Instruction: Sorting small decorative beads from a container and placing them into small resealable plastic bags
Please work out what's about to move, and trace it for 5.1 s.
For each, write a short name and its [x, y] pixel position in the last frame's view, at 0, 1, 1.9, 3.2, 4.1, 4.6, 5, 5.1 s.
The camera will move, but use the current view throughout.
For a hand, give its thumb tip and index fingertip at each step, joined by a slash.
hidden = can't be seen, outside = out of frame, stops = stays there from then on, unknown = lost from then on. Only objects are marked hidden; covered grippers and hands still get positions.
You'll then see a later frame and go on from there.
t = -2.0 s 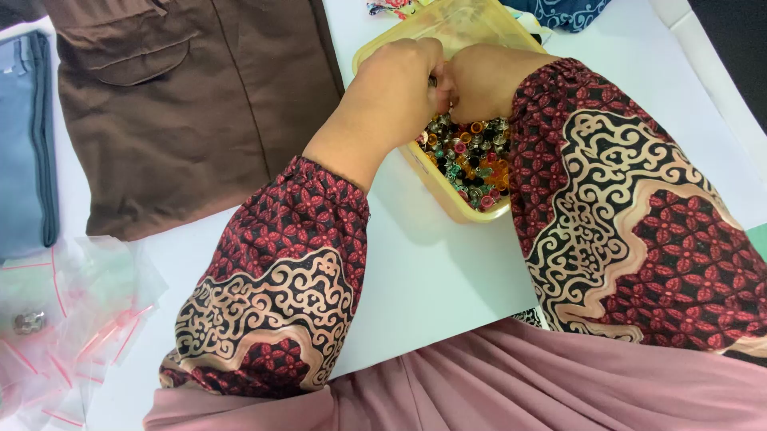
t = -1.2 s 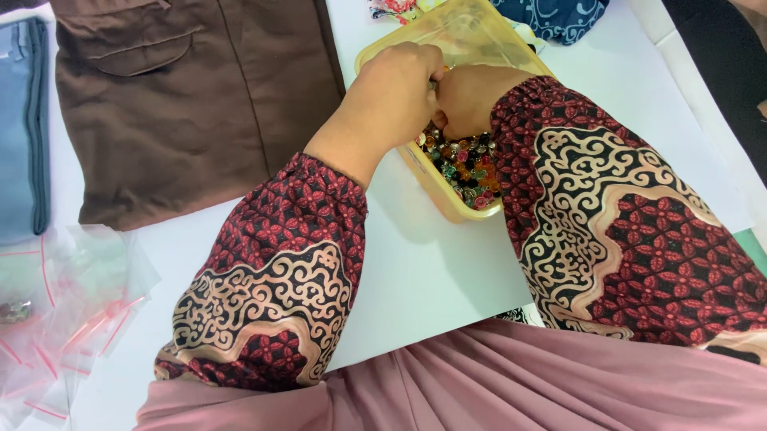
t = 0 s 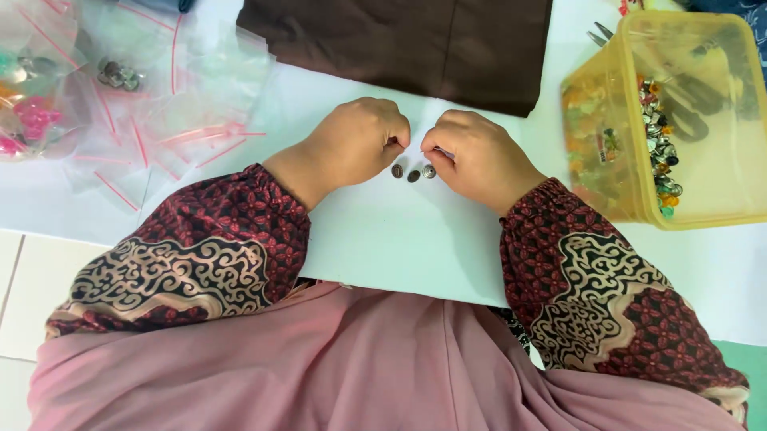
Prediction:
left hand: [396, 145]/[395, 149] [665, 88]/[684, 99] [614, 83]/[646, 81] [642, 91]/[653, 92] [639, 89]/[658, 84] [639, 88]/[661, 84] unknown
right hand: [435, 151]/[434, 154] [657, 99]/[654, 113] [624, 101]/[626, 112] [641, 129]/[639, 132] [637, 128]/[643, 123] [637, 111]/[641, 100] [635, 111]/[639, 114] [662, 97]/[663, 107]

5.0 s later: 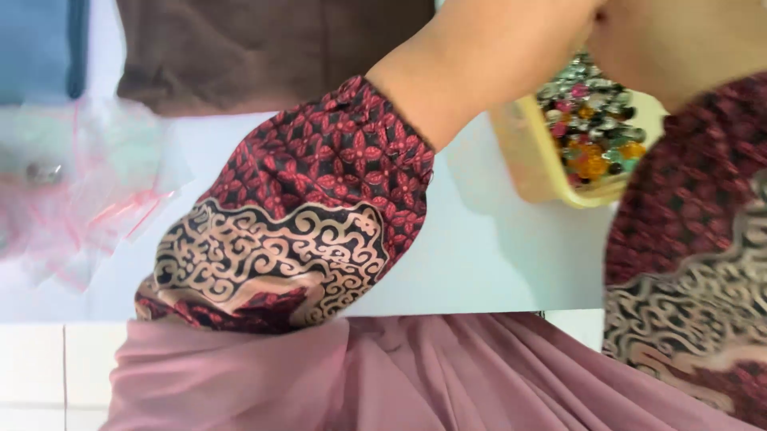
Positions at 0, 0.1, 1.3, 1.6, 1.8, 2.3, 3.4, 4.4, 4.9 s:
small clear zip bag with red seal: hidden hidden hidden hidden hidden hidden [123, 201] [202, 206] [286, 156]
round silver bead: hidden hidden [328, 156] [319, 179] stops
right hand: [609, 24]/[615, 25] [619, 2]/[621, 17] [362, 162]/[354, 158] [355, 170]/[341, 169] [345, 169]/[332, 168] [202, 269]/[198, 275] [127, 191]/[95, 180] [212, 197]/[196, 204] [294, 152]/[290, 150]

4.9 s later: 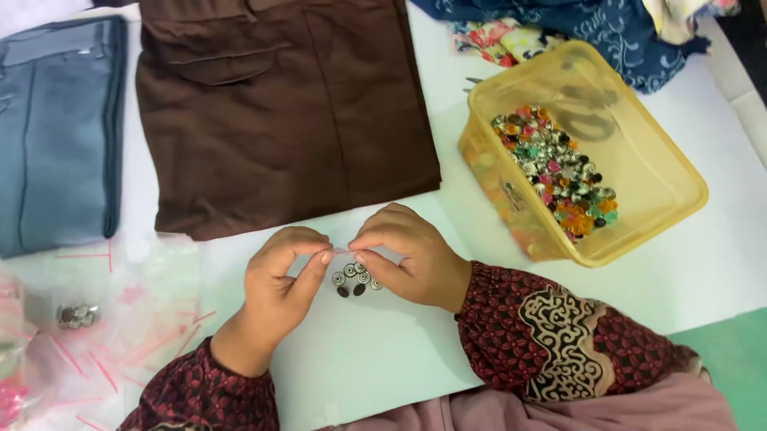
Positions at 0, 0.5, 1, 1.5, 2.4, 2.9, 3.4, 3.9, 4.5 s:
small clear zip bag with red seal: [342, 255] [341, 265] [334, 257] [342, 244] [313, 249] [323, 237] [344, 229] [342, 266] [346, 282]
left hand: [331, 251]/[331, 251] [325, 259]/[326, 264] [315, 255]/[313, 261] [311, 259]/[304, 257] [315, 293]/[305, 290] [349, 275]/[331, 273] [325, 266]/[326, 255] [365, 270]/[342, 243] [348, 290]/[338, 254]
right hand: [357, 251]/[352, 250] [356, 255]/[356, 256] [349, 257]/[341, 242] [375, 232]/[382, 235] [360, 258]/[363, 256] [349, 267]/[357, 269] [350, 260]/[345, 258] [353, 272]/[356, 272] [354, 278]/[363, 277]

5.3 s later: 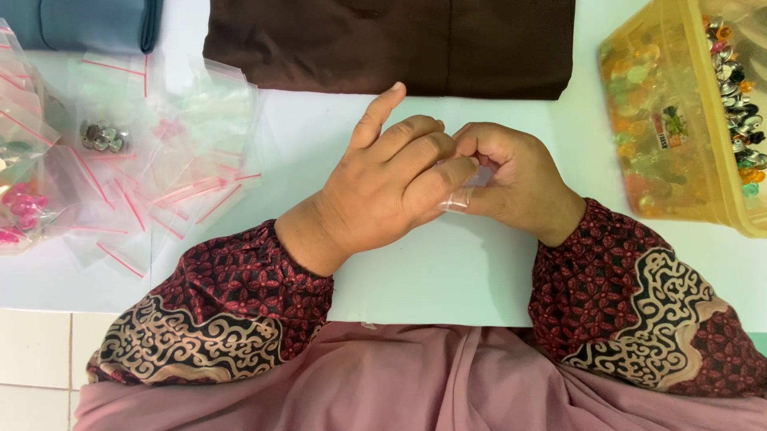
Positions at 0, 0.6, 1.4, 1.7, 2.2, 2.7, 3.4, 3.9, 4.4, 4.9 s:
small clear zip bag with red seal: [461, 192] [399, 112] [418, 150] [388, 112] [409, 150] [410, 156] [404, 137] [380, 94] [402, 137] [372, 82]
dark-faced metal bead: [412, 193] [412, 193] [412, 193] [412, 193] [462, 158] hidden hidden hidden hidden hidden
round silver bead: [410, 179] [410, 179] [410, 179] [410, 179] hidden hidden [439, 192] hidden hidden hidden
left hand: [457, 162]/[467, 159] [434, 158]/[407, 70] [454, 197]/[447, 108] [413, 162]/[404, 65] [440, 196]/[445, 109] [436, 205]/[446, 117] [431, 185]/[435, 97] [415, 147]/[398, 50] [434, 181]/[430, 91] [417, 140]/[390, 46]
right hand: [442, 194]/[457, 172] [451, 204]/[457, 193] [483, 159]/[485, 143] [459, 162]/[442, 159] [464, 164]/[459, 164] [475, 169]/[471, 162] [439, 194]/[443, 191] [455, 169]/[456, 163] [450, 171]/[456, 173] [451, 178]/[452, 168]

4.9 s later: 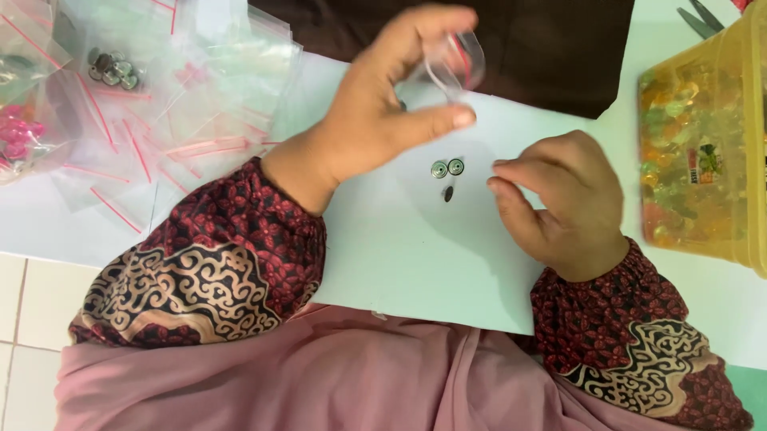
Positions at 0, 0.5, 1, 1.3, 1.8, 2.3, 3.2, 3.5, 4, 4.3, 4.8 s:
small clear zip bag with red seal: [443, 68] [463, 115] [471, 159] [433, 62] [456, 125] [458, 101] [469, 160] [472, 153] [486, 147] [493, 146] [501, 161]
dark-faced metal bead: [448, 193] [455, 184] [499, 165] hidden hidden hidden hidden hidden hidden hidden hidden
round silver bead: [455, 166] [455, 166] [455, 166] [455, 166] [500, 163] hidden hidden hidden hidden hidden hidden
round silver bead: [439, 169] [439, 169] [439, 169] [439, 169] [439, 169] [439, 169] [507, 162] hidden hidden hidden hidden
left hand: [475, 135]/[472, 35] [482, 165]/[496, 70] [474, 202]/[510, 127] [463, 115]/[457, 21] [474, 173]/[489, 84] [476, 153]/[485, 63] [478, 206]/[508, 125] [488, 192]/[512, 114] [485, 146]/[495, 138] [481, 149]/[486, 142] [483, 171]/[475, 160]
right hand: [495, 179]/[498, 169] [458, 195]/[457, 201] [508, 177]/[504, 182] [485, 173]/[486, 157] [505, 162]/[505, 156] [511, 169]/[509, 154] [524, 166]/[512, 173] [489, 183]/[509, 155] [517, 152]/[529, 146] [520, 147]/[521, 148] [525, 153]/[534, 152]

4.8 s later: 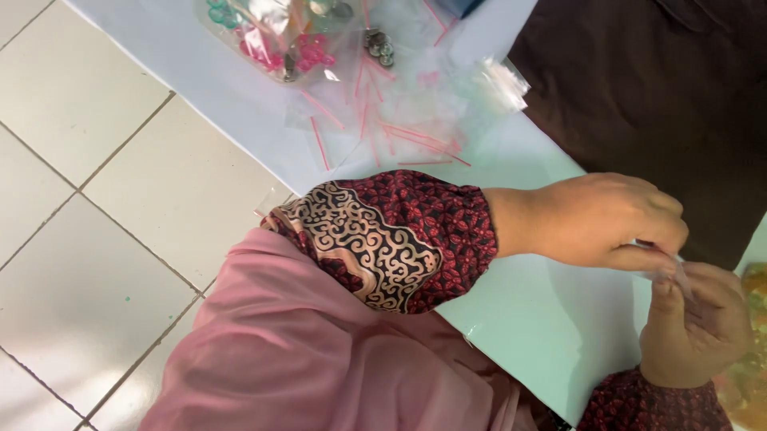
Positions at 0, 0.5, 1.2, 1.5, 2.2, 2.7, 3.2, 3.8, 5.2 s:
small clear zip bag with red seal: [674, 273] [620, 283] outside outside outside hidden hidden hidden hidden
left hand: [672, 274]/[654, 261] [564, 268]/[567, 273] [297, 76]/[288, 35] [307, 55]/[284, 17] [382, 198]/[382, 161] outside/[622, 426] outside outside outside
right hand: [665, 276]/[671, 279] [636, 293]/[641, 280] [442, 84]/[444, 83] outside [459, 218]/[453, 210] [646, 417]/[635, 411] outside outside outside/[726, 362]

